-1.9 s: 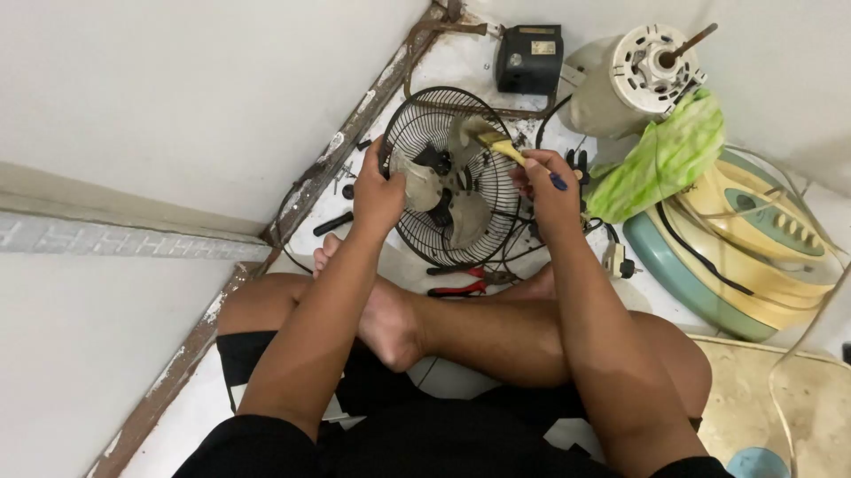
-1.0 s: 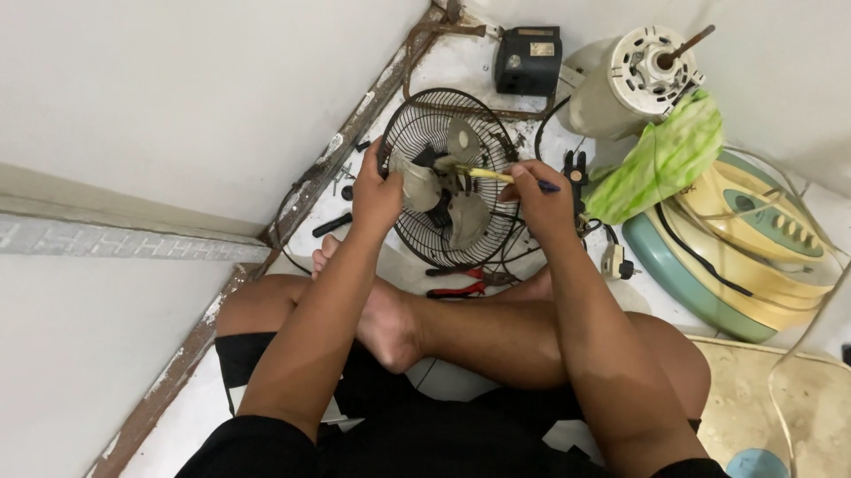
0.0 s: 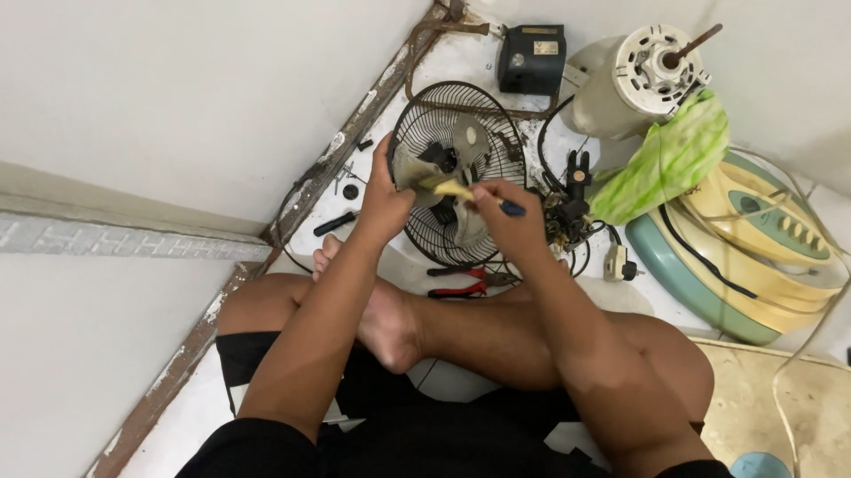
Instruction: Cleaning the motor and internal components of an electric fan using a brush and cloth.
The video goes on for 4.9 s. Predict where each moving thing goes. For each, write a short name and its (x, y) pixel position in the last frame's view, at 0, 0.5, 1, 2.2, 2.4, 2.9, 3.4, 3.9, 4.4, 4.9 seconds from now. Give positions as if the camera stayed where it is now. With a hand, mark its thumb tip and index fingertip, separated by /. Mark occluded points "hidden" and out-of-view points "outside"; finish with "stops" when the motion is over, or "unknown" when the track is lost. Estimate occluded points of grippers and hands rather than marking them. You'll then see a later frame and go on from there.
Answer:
yellow paintbrush with blue tip: (467, 194) (470, 189) (490, 169) (490, 197) (494, 199) (497, 194) (494, 194) (492, 214) (498, 220) (511, 175)
right hand: (478, 194)/(472, 192) (490, 192)/(483, 184) (509, 176)/(503, 168) (511, 186)/(506, 193) (508, 195)/(505, 197) (506, 190)/(505, 191) (512, 193)/(507, 192) (509, 204)/(508, 206) (512, 208)/(510, 211) (528, 171)/(528, 173)

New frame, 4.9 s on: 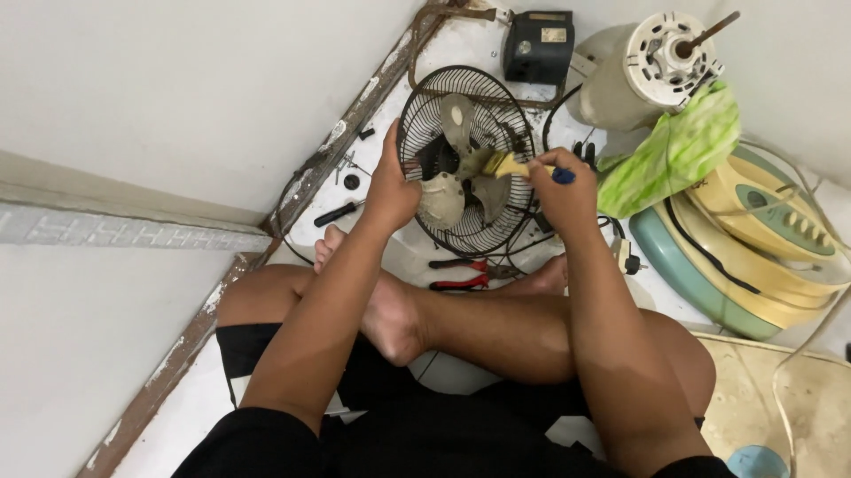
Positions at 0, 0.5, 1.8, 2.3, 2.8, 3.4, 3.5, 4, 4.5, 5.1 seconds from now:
yellow paintbrush with blue tip: (516, 167) (502, 158) (507, 146) (509, 142) (522, 147) (505, 157) (509, 156) (509, 166) (518, 162) (496, 160)
black wire fan guard with blades: (465, 162) (466, 164) (466, 164) (471, 162) (468, 167) (459, 176) (457, 178) (466, 182) stops
left hand: (411, 186)/(399, 116) (412, 188)/(398, 120) (412, 185)/(402, 118) (413, 188)/(406, 118) (413, 190)/(410, 123) (407, 137)/(394, 133) (400, 140)/(393, 137) (435, 179)/(392, 142) (438, 178)/(392, 137) (434, 180)/(396, 135)
right hand: (532, 163)/(533, 165) (516, 167)/(515, 163) (508, 166)/(515, 149) (529, 154)/(523, 147) (543, 153)/(536, 148) (506, 168)/(516, 156) (509, 166)/(519, 156) (524, 162)/(524, 169) (537, 159)/(536, 166) (515, 165)/(511, 162)

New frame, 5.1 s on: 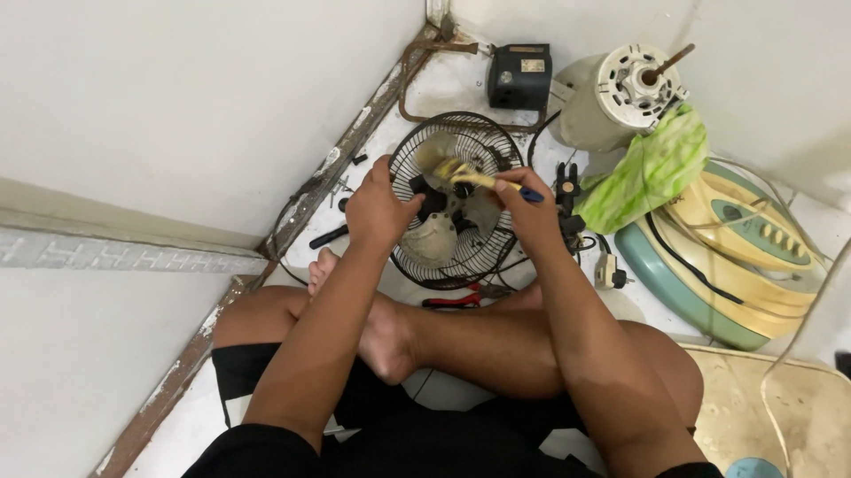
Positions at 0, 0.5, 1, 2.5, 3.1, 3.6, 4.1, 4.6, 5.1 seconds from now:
yellow paintbrush with blue tip: (481, 179) (488, 166) (476, 186) (490, 186) (492, 199) (516, 187) (496, 186) (500, 165) (495, 160)
left hand: (422, 200)/(385, 158) (420, 196)/(386, 159) (418, 197)/(386, 159) (416, 194)/(388, 159) (400, 174)/(387, 159) stops
right hand: (499, 184)/(496, 181) (500, 176)/(503, 170) (493, 190)/(490, 186) (504, 190)/(504, 187) (510, 195)/(506, 195) (535, 187)/(530, 182) (504, 195)/(505, 184) (511, 181)/(512, 169) (503, 180)/(506, 164)

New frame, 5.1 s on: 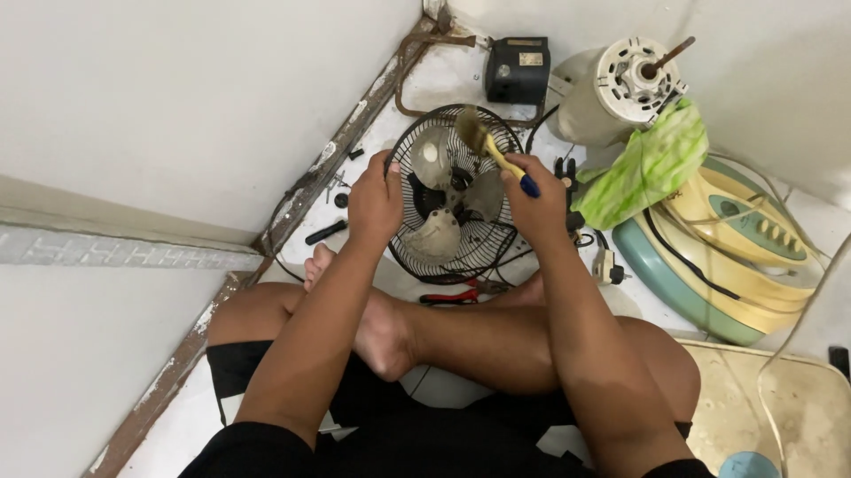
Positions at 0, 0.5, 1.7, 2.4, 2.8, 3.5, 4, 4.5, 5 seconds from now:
yellow paintbrush with blue tip: (496, 154) (512, 189) (534, 159) (510, 207) (518, 178) (497, 192) (488, 181) (494, 175) (513, 188)
left hand: (395, 164)/(391, 153) (393, 162)/(389, 154) (395, 162)/(391, 150) (394, 161)/(392, 151) (392, 161)/(390, 151) (392, 161)/(391, 153) (395, 162)/(389, 152) (420, 184)/(393, 154) (417, 186)/(391, 148)
right hand: (504, 174)/(507, 158) (520, 184)/(522, 182) (541, 165)/(544, 163) (521, 189)/(519, 194) (530, 177)/(528, 175) (507, 191)/(506, 187) (501, 187)/(498, 181) (501, 186)/(501, 176) (526, 190)/(524, 188)

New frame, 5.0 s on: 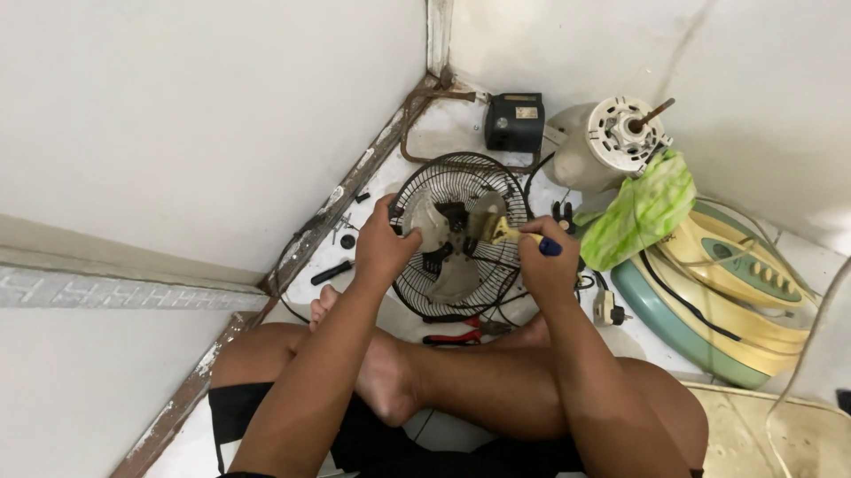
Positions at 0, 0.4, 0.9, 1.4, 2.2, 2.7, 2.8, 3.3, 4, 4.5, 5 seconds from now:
yellow paintbrush with blue tip: (511, 234) (506, 252) (510, 244) (529, 235) (463, 269) (463, 266) (468, 269) (460, 277) (480, 273) (463, 321) (469, 309)
black wire fan guard with blades: (461, 236) (459, 236) (460, 240) (466, 242) (463, 240) (457, 238) (457, 235) (456, 238) (482, 201) stops
black motor cover: (515, 122) (515, 122) (515, 122) (515, 122) (515, 122) (515, 122) (515, 122) (515, 122) (500, 126) (484, 157) (503, 142)
left hand: (419, 231)/(394, 195) (414, 234)/(394, 193) (417, 229)/(392, 192) (414, 241)/(398, 188) (401, 213)/(397, 198) (394, 211)/(393, 194) (394, 209)/(393, 192) (399, 208)/(393, 204) (501, 149)/(488, 104) (471, 167)/(479, 122) (491, 178)/(482, 109)
right hand: (523, 236)/(521, 233) (520, 245)/(516, 246) (523, 240)/(518, 243) (545, 235)/(539, 234) (476, 283)/(473, 267) (470, 280)/(470, 267) (472, 277)/(473, 265) (463, 284)/(468, 276) (484, 284)/(487, 267) (460, 331)/(460, 314) (467, 317)/(471, 300)

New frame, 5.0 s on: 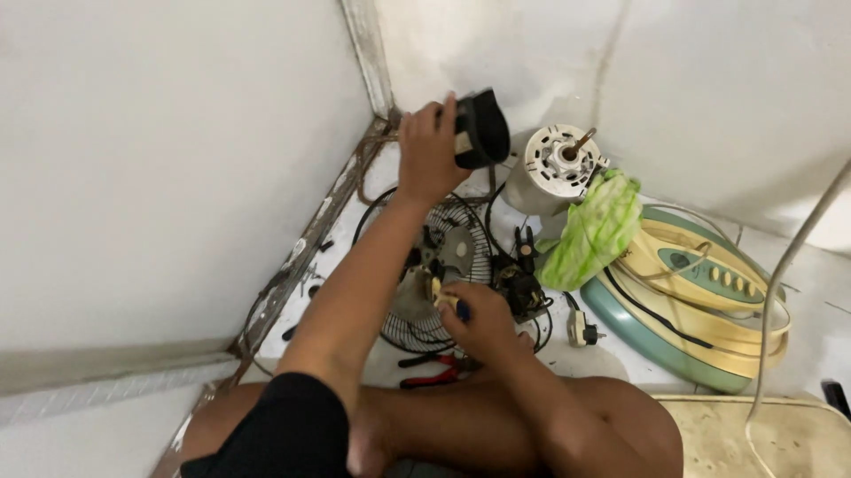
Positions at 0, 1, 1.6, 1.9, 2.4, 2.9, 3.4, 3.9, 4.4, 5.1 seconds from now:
yellow paintbrush with blue tip: (444, 299) (481, 216) (458, 239) (453, 250) (466, 237) (455, 237) (452, 235) (465, 231) (461, 237) (468, 244)
black motor cover: (476, 130) (450, 208) (446, 216) (447, 215) (449, 214) (447, 208) (448, 209) (444, 212) (450, 212) (453, 216)
left hand: (467, 167)/(452, 96) (449, 230)/(408, 184) (448, 234)/(400, 187) (447, 235)/(403, 189) (449, 240)/(408, 185) (447, 237)/(405, 182) (449, 240)/(405, 184) (456, 248)/(401, 181) (457, 250)/(407, 183) (459, 249)/(413, 185)
right hand: (442, 307)/(446, 289) (481, 226)/(493, 214) (459, 248)/(464, 238) (452, 261)/(454, 245) (471, 240)/(472, 229) (460, 245)/(460, 236) (451, 247)/(455, 231) (466, 243)/(472, 230) (464, 247)/(469, 233) (472, 241)/(481, 238)

